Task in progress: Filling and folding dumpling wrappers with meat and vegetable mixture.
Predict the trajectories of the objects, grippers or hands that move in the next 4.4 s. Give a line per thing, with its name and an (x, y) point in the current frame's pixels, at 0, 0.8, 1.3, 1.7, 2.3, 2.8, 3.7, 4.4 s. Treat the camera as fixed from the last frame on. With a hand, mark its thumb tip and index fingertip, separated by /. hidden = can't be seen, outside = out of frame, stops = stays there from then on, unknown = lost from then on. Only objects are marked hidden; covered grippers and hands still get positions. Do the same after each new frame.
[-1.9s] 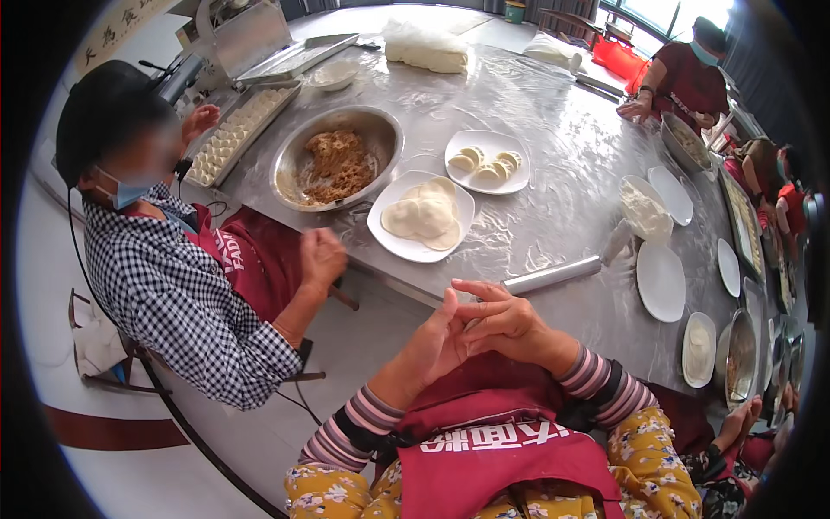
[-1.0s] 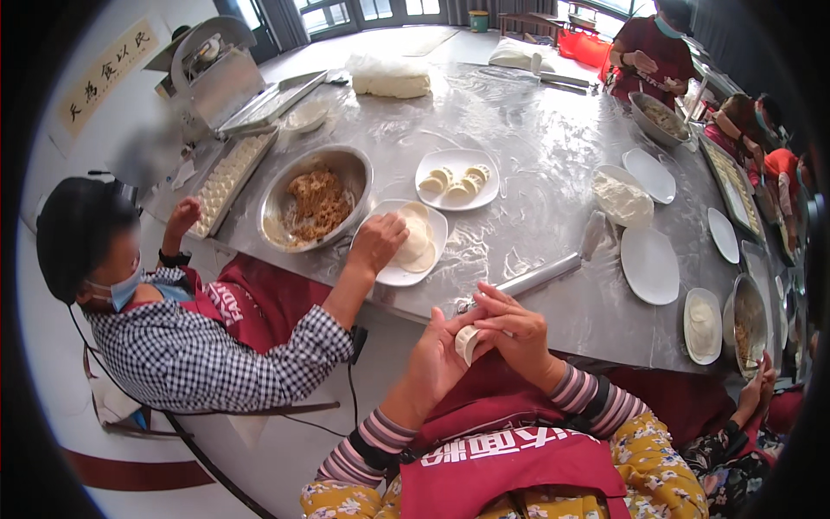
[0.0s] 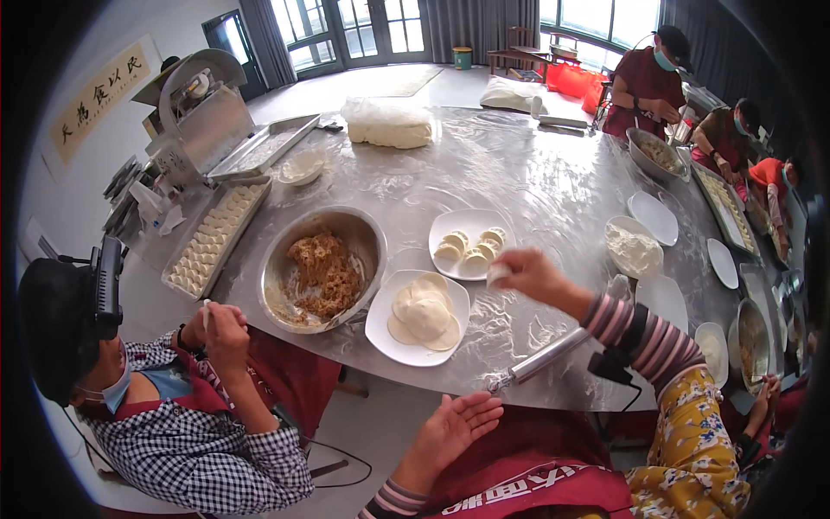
pleated white dumpling: (498, 274) (467, 231) stops
round dumpling wrapper: hidden hidden (413, 314) (413, 314) (402, 311) (405, 317) (439, 373) (431, 379)
left hand: (444, 392)/(487, 394) (433, 406)/(463, 403) (449, 413)/(473, 408) unknown
right hand: (493, 284)/(490, 269) (468, 233)/(475, 227) (432, 313)/(423, 297) (426, 308)/(419, 297) (422, 297)/(419, 289) (425, 307)/(424, 302) (459, 362)/(450, 335) (452, 375)/(442, 358)

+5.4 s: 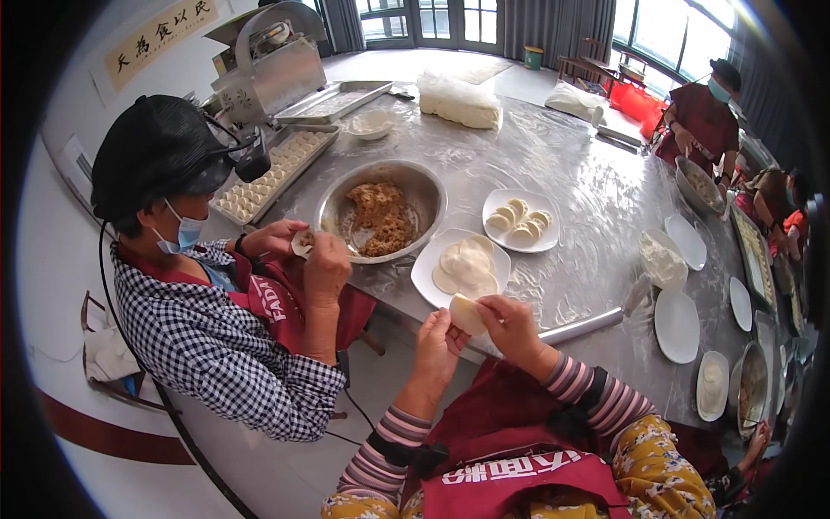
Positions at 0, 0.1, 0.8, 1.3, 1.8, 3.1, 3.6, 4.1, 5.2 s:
round dumpling wrapper: (467, 314) (457, 319) (481, 325) hidden hidden (442, 387) (434, 395) (427, 389) (392, 355)
flat metal filling spatula: hidden hidden hidden hidden hidden hidden (396, 255) hidden (362, 249)
left hand: (450, 310)/(455, 307) (451, 313)/(450, 308) (479, 329)/(476, 312) (504, 370)/(493, 373) (517, 387)/(515, 373) (442, 383)/(448, 370) (435, 392)/(444, 382) (425, 384)/(435, 376) (382, 347)/(396, 341)
right hand: (482, 305)/(481, 301) (473, 309)/(472, 304) (498, 322)/(493, 318) (503, 378)/(511, 370) (506, 386)/(511, 379) (454, 331)/(447, 314) (408, 278)/(404, 238) (369, 269)/(371, 261) (370, 237)/(373, 242)

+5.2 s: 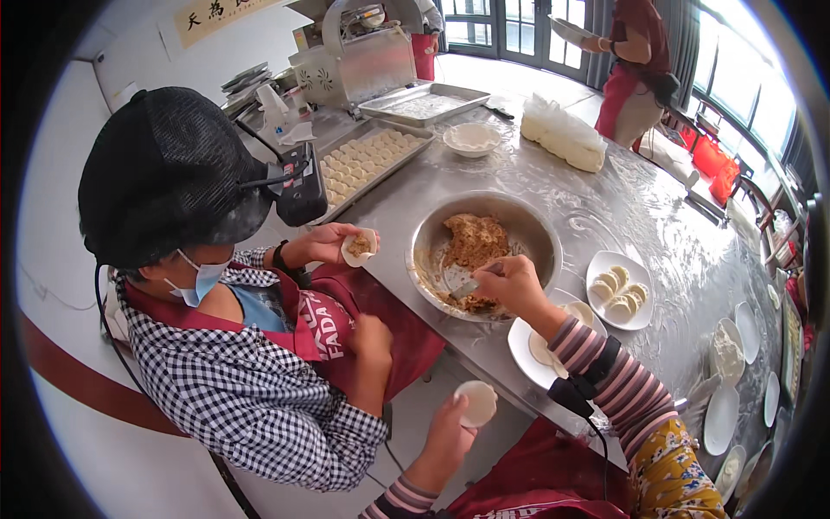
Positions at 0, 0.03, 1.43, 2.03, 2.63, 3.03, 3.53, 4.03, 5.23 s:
round dumpling wrapper: (475, 404) (471, 398) (425, 339) (427, 330) (431, 334) (441, 341) (446, 345) (468, 373) (559, 454)
flat metal filling spatula: (466, 287) (466, 287) (479, 312) (456, 291) (442, 346) (456, 367) (467, 370) (497, 318) (528, 333)
left hand: (467, 395)/(480, 388) (462, 389)/(476, 382) (387, 331)/(419, 315) (391, 321)/(421, 306) (389, 327)/(424, 311) (396, 333)/(438, 319) (403, 336)/(443, 320) (420, 358)/(464, 350) (571, 463)/(570, 429)
right hand: (479, 276)/(479, 280) (480, 275)/(479, 279) (493, 334)/(486, 319) (476, 280)/(471, 279) (482, 376)/(468, 361) (502, 405)/(489, 394) (508, 407)/(494, 395) (511, 320)/(500, 309) (568, 461)/(570, 439)

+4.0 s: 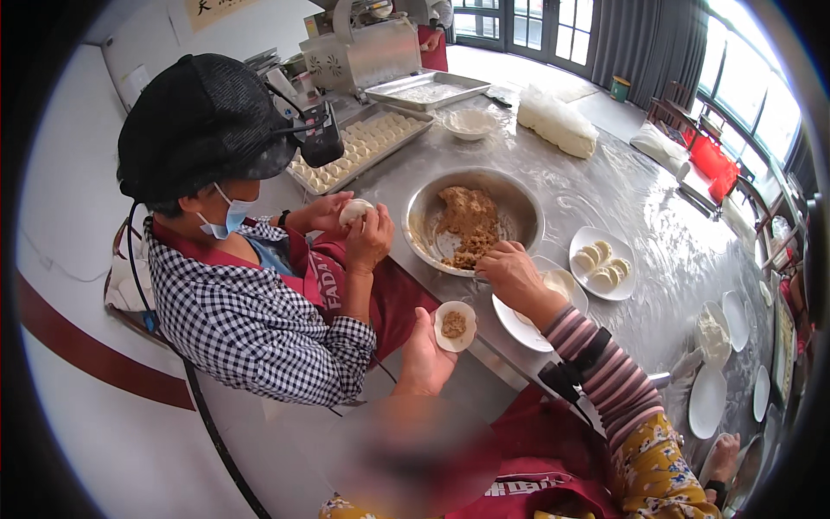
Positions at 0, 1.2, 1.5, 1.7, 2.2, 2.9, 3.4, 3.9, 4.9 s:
round dumpling wrapper: (454, 326) (538, 406) (534, 409) (533, 409) (534, 406) (537, 415) (537, 409) (536, 416) (543, 402)
flat metal filling spatula: (480, 275) (513, 288) stops
left hand: (411, 309)/(451, 305) (550, 416)/(549, 382) (550, 417)/(550, 395) (546, 414)/(546, 395) (544, 411)/(541, 390) (546, 421)/(551, 404) (541, 413)/(542, 396) (542, 420)/(549, 401) (545, 414)/(544, 391)
right hand: (493, 278)/(483, 268) (547, 412)/(548, 391) (551, 413)/(556, 399) (549, 416)/(554, 403) (554, 411)/(557, 403) (556, 412)/(560, 406) (554, 413)/(560, 401) (553, 418)/(559, 413) (556, 412)/(565, 405)

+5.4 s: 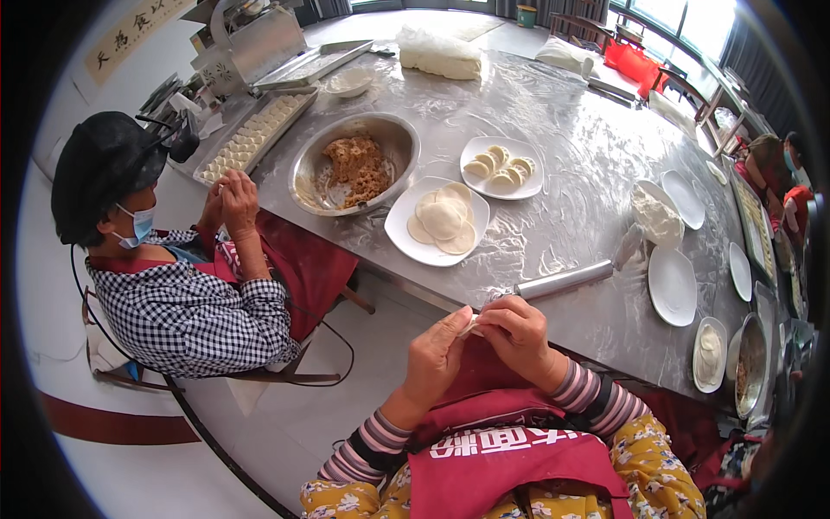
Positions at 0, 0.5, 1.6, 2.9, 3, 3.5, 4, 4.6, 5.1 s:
left hand: (462, 331)/(468, 308) (474, 334)/(467, 302) (477, 335)/(458, 292) (473, 328)/(469, 308) (471, 325)/(466, 302) (479, 323)/(476, 300) (474, 318)/(467, 296) (463, 310)/(460, 297) (470, 314)/(469, 297)
right hand: (480, 324)/(484, 315) (479, 321)/(480, 311) (472, 325)/(474, 319) (451, 325)/(448, 327) (450, 325)/(445, 321) (454, 319)/(450, 310) (452, 314)/(448, 310) (460, 308)/(454, 296) (457, 310)/(452, 301)

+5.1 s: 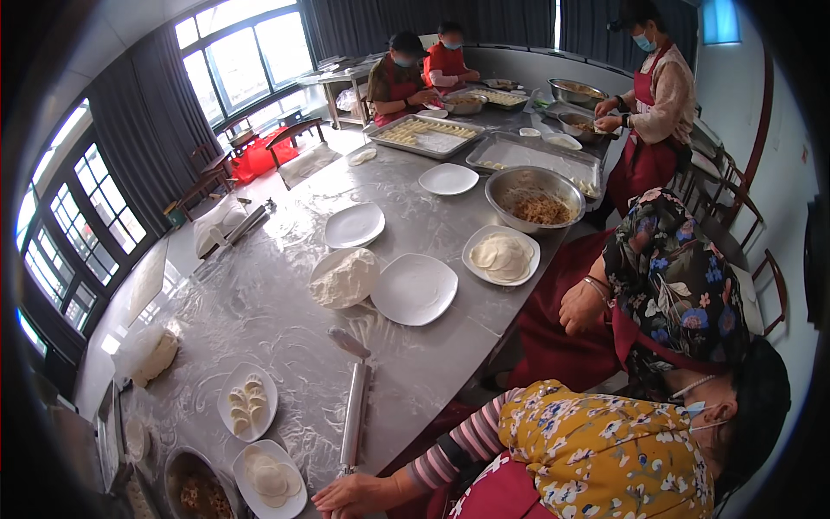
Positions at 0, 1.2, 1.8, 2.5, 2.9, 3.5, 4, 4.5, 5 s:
left hand: (340, 514)/(332, 503) (365, 514)/(351, 507) (364, 518)/(357, 511) (371, 518)/(366, 513) outside/(367, 512) (360, 517)/(343, 507) (356, 511)/(336, 504) (346, 515)/(323, 510) (350, 510)/(327, 506)
right hand: (338, 516)/(331, 514) outside outside outside outside outside outside (339, 518)/(322, 513) (338, 506)/(326, 503)

